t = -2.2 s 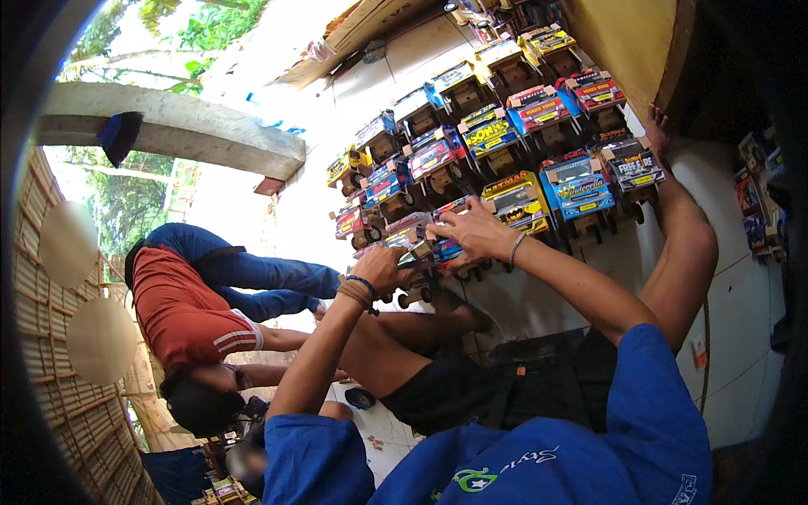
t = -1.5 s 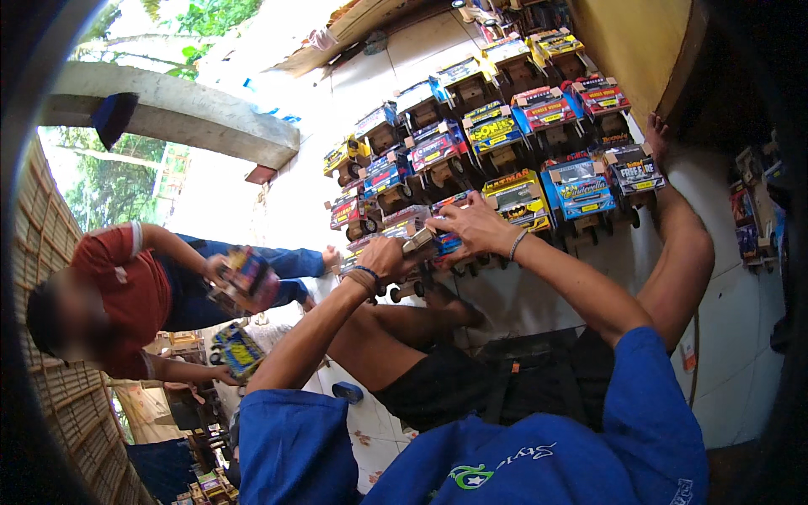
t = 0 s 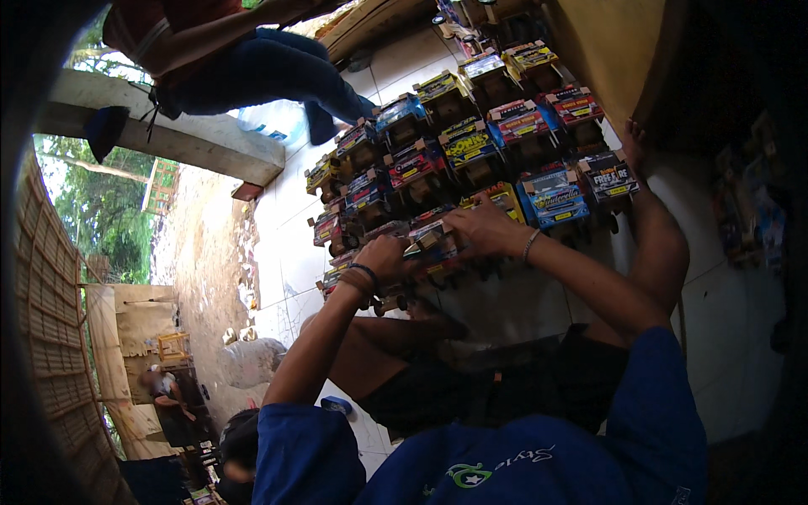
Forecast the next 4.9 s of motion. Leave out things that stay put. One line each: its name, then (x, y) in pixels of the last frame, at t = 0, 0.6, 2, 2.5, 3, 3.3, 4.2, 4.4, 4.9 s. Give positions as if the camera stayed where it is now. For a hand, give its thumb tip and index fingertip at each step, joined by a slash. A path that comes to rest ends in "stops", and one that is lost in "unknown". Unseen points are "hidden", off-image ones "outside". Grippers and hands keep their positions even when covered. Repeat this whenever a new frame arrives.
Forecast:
metal staple gun: (418, 246) (419, 244) (417, 240) (415, 249) (435, 236) (436, 234) (444, 231) (444, 228) (457, 220)
left hand: (418, 262)/(410, 246) (423, 260)/(416, 239) (425, 254)/(412, 238) (427, 256)/(411, 244) (444, 246)/(431, 232) (442, 245)/(428, 233) (458, 243)/(442, 224) (458, 243)/(435, 231) (465, 236)/(441, 225)
right hand: (458, 260)/(449, 225) (462, 255)/(446, 222) (459, 254)/(448, 221) (489, 260)/(467, 203) (484, 262)/(461, 209) (483, 262)/(462, 210) (484, 262)/(460, 211) (485, 260)/(462, 209) (512, 247)/(494, 191)

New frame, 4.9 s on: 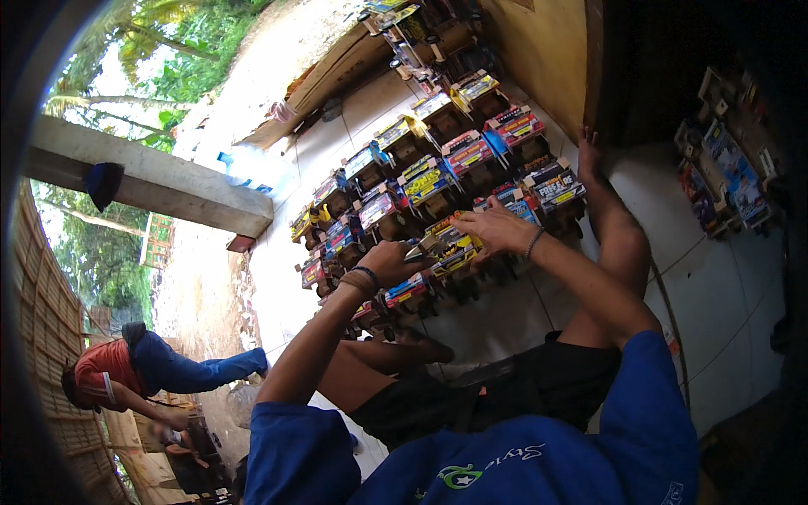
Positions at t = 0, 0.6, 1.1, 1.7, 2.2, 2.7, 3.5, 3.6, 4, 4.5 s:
metal staple gun: (420, 251) (436, 243) (438, 242) (441, 245) (428, 242) (461, 220) (456, 211) stops
left hand: (427, 265)/(408, 258) (447, 256)/(418, 259) (452, 253)/(436, 253) (460, 253)/(431, 259) (445, 253)/(419, 247) (473, 237)/(454, 226) (465, 231)/(446, 213) (465, 232)/(446, 214) (472, 230)/(450, 212) (475, 229)/(456, 215)
right hand: (476, 268)/(453, 220) (471, 263)/(453, 223) (469, 268)/(453, 222) (476, 261)/(454, 221) (499, 261)/(479, 199) (498, 261)/(478, 210) (497, 264)/(479, 209) (498, 263)/(480, 209) stops

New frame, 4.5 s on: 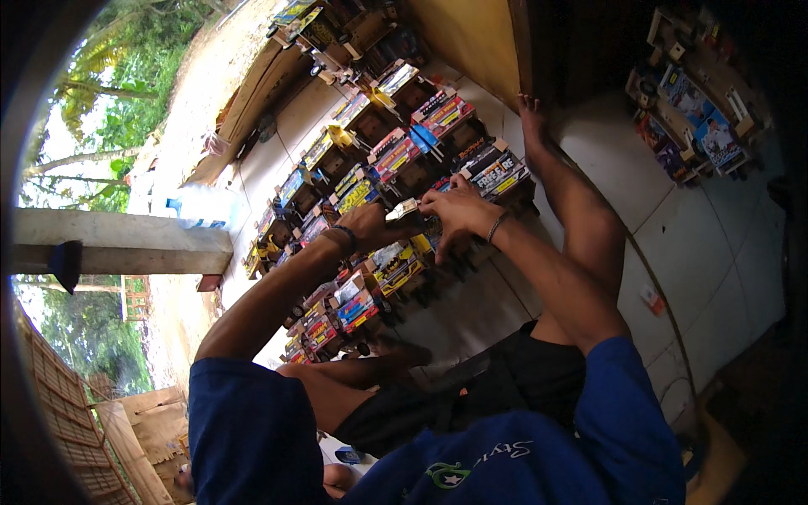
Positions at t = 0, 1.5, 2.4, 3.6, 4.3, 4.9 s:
metal staple gun: (398, 216) (418, 195) (430, 200) (447, 182) (442, 184) (460, 162)
left hand: (416, 237)/(396, 224) (440, 211)/(399, 218) (450, 214)/(421, 224) (461, 199)/(433, 187) (458, 199)/(430, 183) (481, 175)/(444, 169)
right hand: (445, 264)/(426, 211) (473, 239)/(451, 187) (472, 231)/(445, 178) (498, 219)/(462, 173) (493, 217)/(457, 169) (514, 196)/(485, 135)

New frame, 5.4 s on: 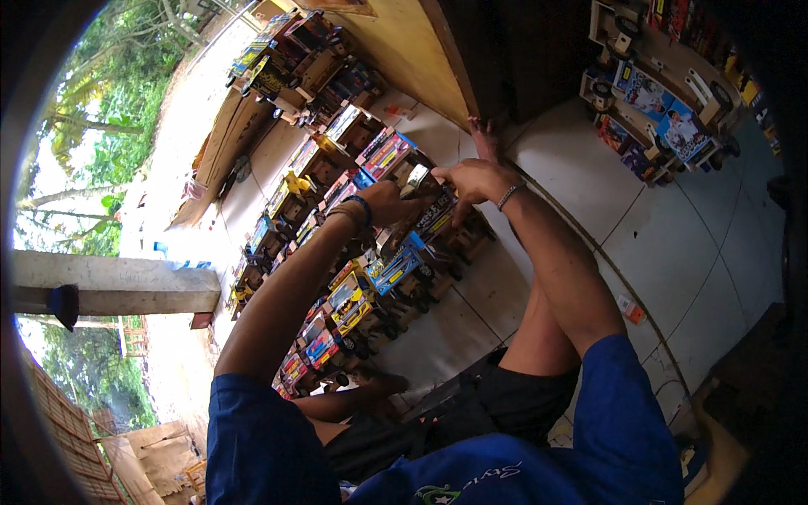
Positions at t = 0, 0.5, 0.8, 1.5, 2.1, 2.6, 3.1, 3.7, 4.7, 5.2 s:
metal staple gun: (410, 191) (419, 190) (412, 192) (417, 192) (416, 191) (417, 192) (422, 191) (396, 198) (348, 176) (346, 170)
left hand: (431, 203)/(403, 204) (446, 197)/(415, 205) (440, 202)/(409, 219) (449, 199)/(412, 224) (443, 200)/(409, 226) (448, 199)/(411, 227) (443, 200)/(414, 218) (418, 203)/(399, 220) (352, 188)/(345, 174) (354, 184)/(343, 174)
right hand: (463, 223)/(445, 183) (460, 222)/(441, 185) (460, 224)/(441, 183) (459, 215)/(442, 182) (460, 218)/(444, 184) (460, 211)/(445, 183) (460, 202)/(443, 181) (458, 197)/(437, 151) (393, 191)/(367, 157) (388, 193)/(362, 159)

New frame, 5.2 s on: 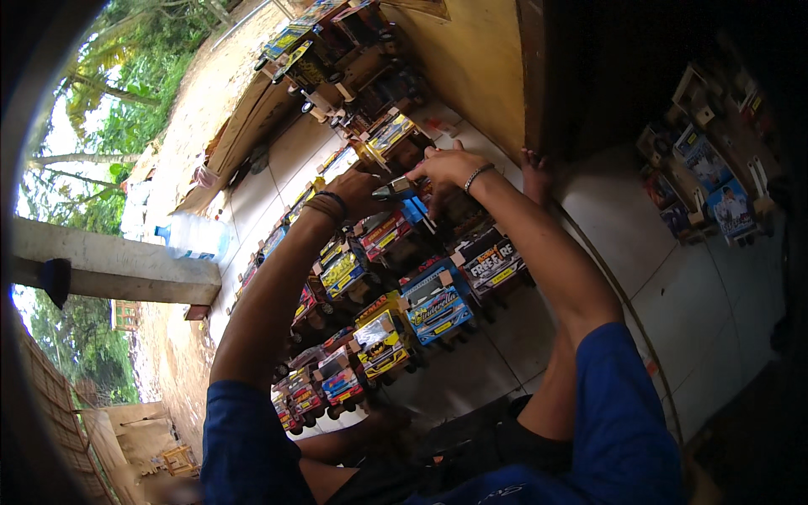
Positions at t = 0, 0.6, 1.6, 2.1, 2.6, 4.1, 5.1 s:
metal staple gun: (389, 191) (393, 183) (388, 177) (413, 161) (411, 161) (404, 165) (361, 213)
left hand: (398, 209)/(384, 193) (403, 205)/(392, 184) (403, 194)/(389, 181) (432, 178)/(406, 167) (438, 177)/(413, 150) (417, 183)/(403, 179) (374, 231)/(361, 229)
right hand: (434, 224)/(406, 178) (437, 227)/(407, 179) (450, 209)/(422, 145) (462, 200)/(438, 153) (463, 198)/(439, 152) (469, 194)/(438, 136) (409, 239)/(386, 201)

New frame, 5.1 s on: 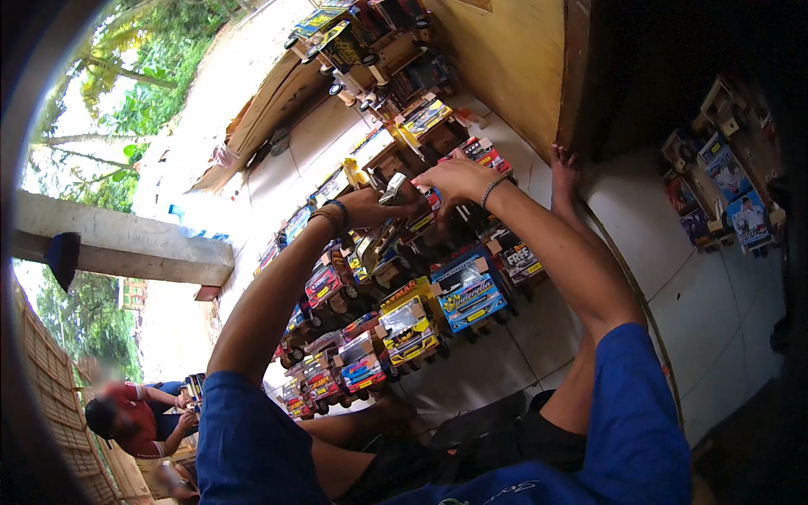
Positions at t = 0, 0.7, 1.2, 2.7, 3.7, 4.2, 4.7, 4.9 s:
metal staple gun: (393, 196) (400, 195) (405, 195) (373, 215) (375, 211) (341, 230) (350, 242) (349, 241)
left hand: (406, 215)/(391, 213) (421, 211)/(394, 218) (429, 206)/(400, 226) (384, 236)/(364, 223) (389, 233)/(363, 224) (357, 248)/(336, 241) (368, 256)/(341, 261) (368, 255)/(340, 263)
right hand: (440, 225)/(418, 186) (441, 224)/(426, 192) (443, 215)/(429, 189) (413, 250)/(395, 209) (413, 248)/(402, 209) (408, 258)/(380, 206) (392, 256)/(379, 220) (392, 261)/(380, 222)

